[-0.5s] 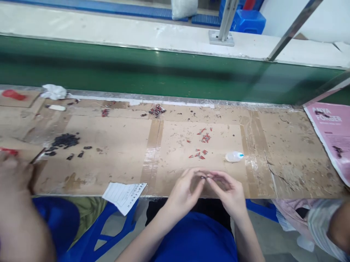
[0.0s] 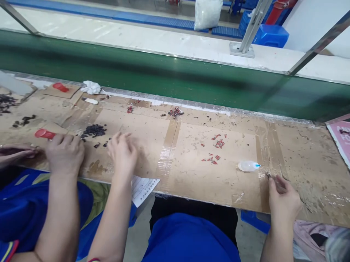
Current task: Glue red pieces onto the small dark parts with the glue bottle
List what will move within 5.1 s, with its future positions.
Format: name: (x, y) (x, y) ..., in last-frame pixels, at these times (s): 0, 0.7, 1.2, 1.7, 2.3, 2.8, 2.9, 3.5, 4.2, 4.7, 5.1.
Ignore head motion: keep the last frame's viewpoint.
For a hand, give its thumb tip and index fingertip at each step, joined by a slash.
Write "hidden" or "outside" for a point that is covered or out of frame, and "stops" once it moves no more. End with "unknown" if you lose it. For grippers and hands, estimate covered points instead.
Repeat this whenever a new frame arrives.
small glue bottle with blue tip: (248, 166) (247, 168) (244, 173) (248, 184) (229, 179) (225, 178) (224, 178) (226, 178) (226, 178) (238, 169) (235, 162)
small dark part: hidden (150, 150) (195, 166) (205, 180) (199, 176) stops
right hand: (269, 178)/(272, 176) (237, 169)/(241, 162) (231, 176)/(232, 166) (247, 179)/(236, 176) (219, 175)/(221, 177) (217, 175)/(218, 178) (217, 175)/(218, 178) (219, 175)/(219, 178) (221, 175)/(221, 179) (230, 169)/(244, 172) (225, 175)/(244, 171)

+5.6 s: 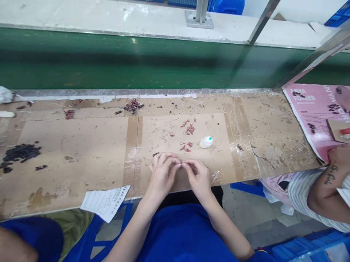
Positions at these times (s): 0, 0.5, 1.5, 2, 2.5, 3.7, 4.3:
small glue bottle with blue tip: (206, 142) (206, 142) (206, 142) (206, 142) (206, 142) (211, 154) (197, 157)
small dark part: (177, 164) (177, 164) (181, 166) (183, 169) (194, 164) (240, 146) (240, 146)
small dark part: (162, 156) (162, 156) (162, 156) (162, 156) (162, 156) (178, 161) (177, 161)
small red piece: (182, 164) (183, 163) (182, 166) (183, 169) (194, 164) hidden hidden
left hand: (176, 163)/(179, 164) (174, 163)/(178, 163) (180, 167)/(181, 164) (180, 170)/(183, 168) (187, 169)/(186, 158) (175, 161)/(178, 162) (175, 163)/(175, 160)
right hand: (184, 163)/(181, 164) (186, 163)/(182, 162) (186, 166)/(180, 165) (184, 169)/(183, 165) (200, 165)/(196, 162) (209, 153)/(206, 152) (192, 155)/(193, 157)

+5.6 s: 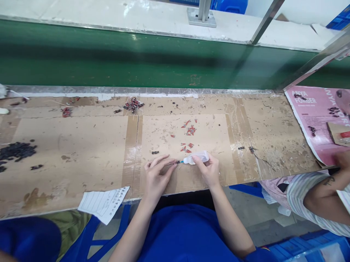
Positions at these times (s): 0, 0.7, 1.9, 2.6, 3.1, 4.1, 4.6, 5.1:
small glue bottle with blue tip: (197, 158) (215, 152) (220, 154) stops
small dark part: (177, 162) (176, 162) hidden (177, 162) (177, 166) (182, 165) (241, 154) (243, 152)
small dark part: (155, 152) (155, 152) (155, 152) (155, 152) (155, 152) (155, 152) (165, 153) (174, 154)
small red piece: hidden hidden (184, 165) (180, 161) (178, 165) (182, 164) (241, 154) hidden
left hand: (175, 164)/(175, 161) (174, 163)/(174, 159) (180, 165)/(182, 164) (174, 161)/(176, 161) (176, 166)/(177, 165) (181, 166)/(182, 165) (161, 156)/(166, 150) (165, 155)/(173, 154)
right hand: (192, 157)/(193, 159) (211, 152)/(214, 150) (187, 168)/(185, 167) (182, 161)/(179, 161) (182, 164)/(176, 164) (183, 165)/(182, 162) (241, 156)/(240, 154) (213, 158)/(218, 148)

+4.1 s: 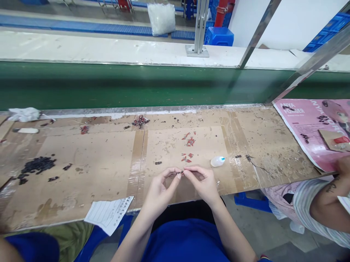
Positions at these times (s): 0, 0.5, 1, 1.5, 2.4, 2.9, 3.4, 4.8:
small glue bottle with blue tip: (218, 162) (218, 162) (217, 161) (210, 161) (194, 163) (194, 163) (194, 163) (215, 155)
small dark part: (182, 172) (238, 162) (239, 159) stops
small dark part: (158, 163) (167, 163) (174, 164) (177, 168) stops
small red piece: (182, 172) (238, 162) hidden hidden hidden hidden hidden hidden
left hand: (181, 174)/(182, 173) (163, 166)/(167, 161) (166, 165)/(173, 164) (175, 170)/(177, 170) (173, 172)/(174, 168) (173, 171)/(174, 168) (173, 171)/(174, 168) (177, 158)/(179, 161)
right hand: (182, 173)/(182, 170) (238, 164)/(238, 162) (211, 167)/(215, 157) (205, 162)/(207, 158) (189, 163)/(191, 165) (190, 163)/(191, 164) (190, 164)/(191, 164) (209, 168)/(220, 165)

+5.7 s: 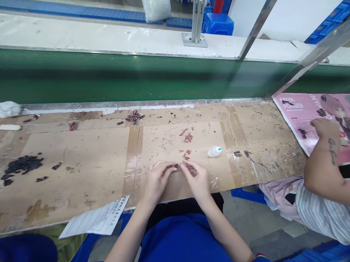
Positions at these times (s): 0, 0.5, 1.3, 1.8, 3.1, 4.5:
small glue bottle with blue tip: (214, 151) (214, 151) (214, 151) (214, 151) (214, 151) (213, 165)
small dark part: (176, 166) (179, 169) (182, 173) (182, 176) (235, 154) (235, 154)
small dark part: hidden hidden hidden hidden (88, 159) (181, 170)
small red piece: (180, 165) (180, 168) (182, 173) (183, 176) hidden hidden
left hand: (174, 167)/(176, 167) (178, 171)/(179, 171) (180, 176)/(183, 173) (181, 176)/(183, 175) (88, 161)/(91, 161) (177, 170)/(182, 170)
right hand: (181, 166)/(179, 162) (180, 169)/(178, 169) (183, 174)/(185, 172) (184, 177)/(184, 172) (216, 160)/(225, 145) (210, 164)/(207, 160)

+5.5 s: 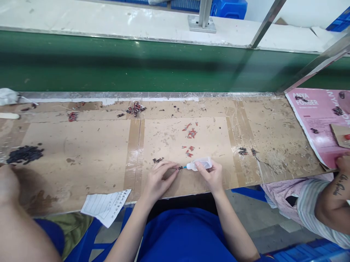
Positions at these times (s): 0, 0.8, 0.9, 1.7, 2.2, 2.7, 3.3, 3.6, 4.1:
small glue bottle with blue tip: (200, 165) (200, 165) (199, 165) (218, 154) stops
small red piece: hidden hidden hidden hidden (187, 146) (187, 164) (184, 165) (183, 166) (182, 168)
left hand: (176, 170)/(178, 167) (177, 170)/(179, 167) (177, 170)/(179, 167) (177, 164)/(181, 161) (180, 147)/(187, 148) (185, 167)/(187, 164) (177, 167)/(180, 167) (177, 168)/(180, 167) (179, 172)/(178, 167)
right hand: (195, 163)/(195, 166) (195, 163)/(196, 167) (195, 163)/(196, 168) (212, 157)/(219, 153) (206, 164)/(229, 161) (188, 165)/(186, 163) (186, 166)/(182, 166) (184, 166)/(182, 167) (184, 170)/(182, 172)

